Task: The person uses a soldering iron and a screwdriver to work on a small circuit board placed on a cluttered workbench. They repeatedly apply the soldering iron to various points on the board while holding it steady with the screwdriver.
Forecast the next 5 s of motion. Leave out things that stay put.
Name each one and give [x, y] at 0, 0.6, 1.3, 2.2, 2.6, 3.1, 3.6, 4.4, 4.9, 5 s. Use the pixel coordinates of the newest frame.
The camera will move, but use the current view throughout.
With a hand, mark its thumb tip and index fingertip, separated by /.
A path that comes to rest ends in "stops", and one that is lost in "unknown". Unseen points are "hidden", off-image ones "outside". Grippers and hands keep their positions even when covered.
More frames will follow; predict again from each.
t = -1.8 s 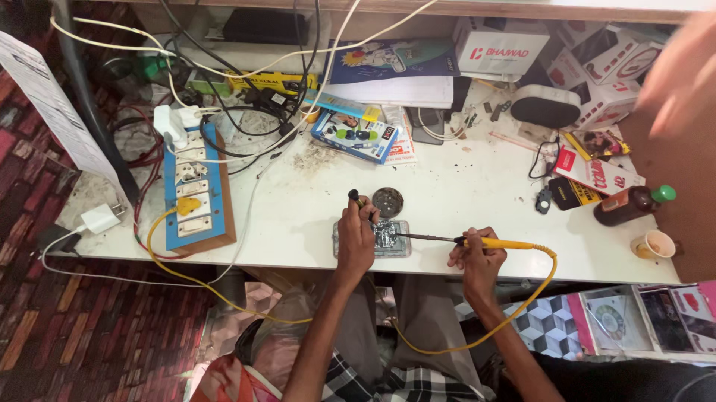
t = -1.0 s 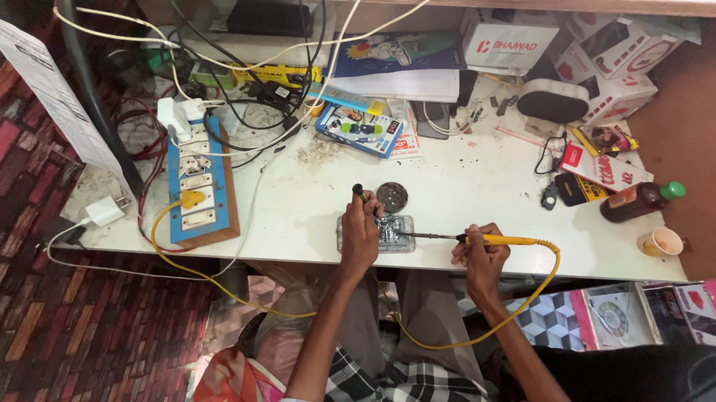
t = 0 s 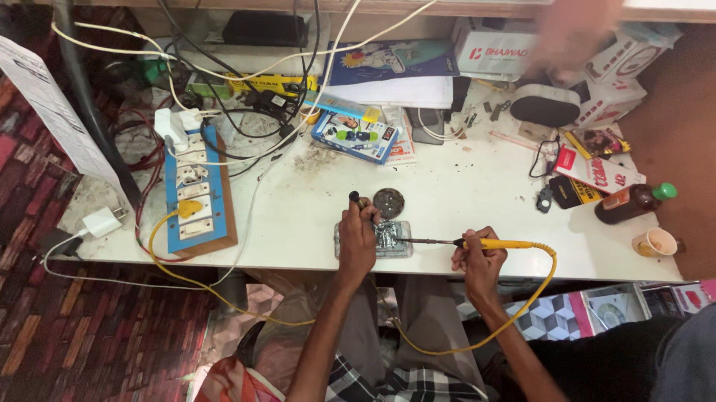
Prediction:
yellow soldering iron: [483, 243] [481, 241] [482, 243] [637, 270] [673, 294] [491, 243] [463, 217] [452, 210] stops
right hand: [470, 231]/[467, 242] [470, 230]/[466, 239] [470, 232]/[466, 242] [669, 251]/[638, 252] [690, 278]/[657, 268] [484, 225]/[474, 238] [451, 205]/[449, 213] [438, 199]/[441, 206] stops

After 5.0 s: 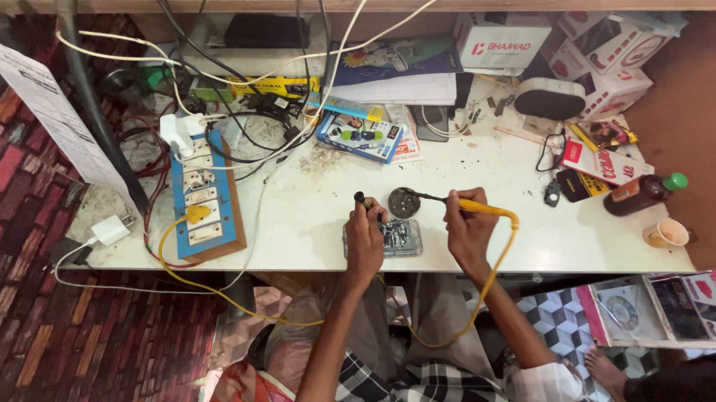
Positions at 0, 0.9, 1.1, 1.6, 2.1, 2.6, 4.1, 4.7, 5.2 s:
yellow soldering iron: [464, 204] [453, 211] [460, 207] [435, 219] [464, 200] [502, 224] [488, 233] stops
right hand: [451, 195]/[456, 203] [437, 200]/[442, 209] [444, 196]/[449, 209] [421, 205]/[432, 214] [447, 189]/[451, 207] [492, 214]/[483, 211] [476, 221]/[472, 233] [477, 223]/[475, 234] [478, 223]/[477, 235]

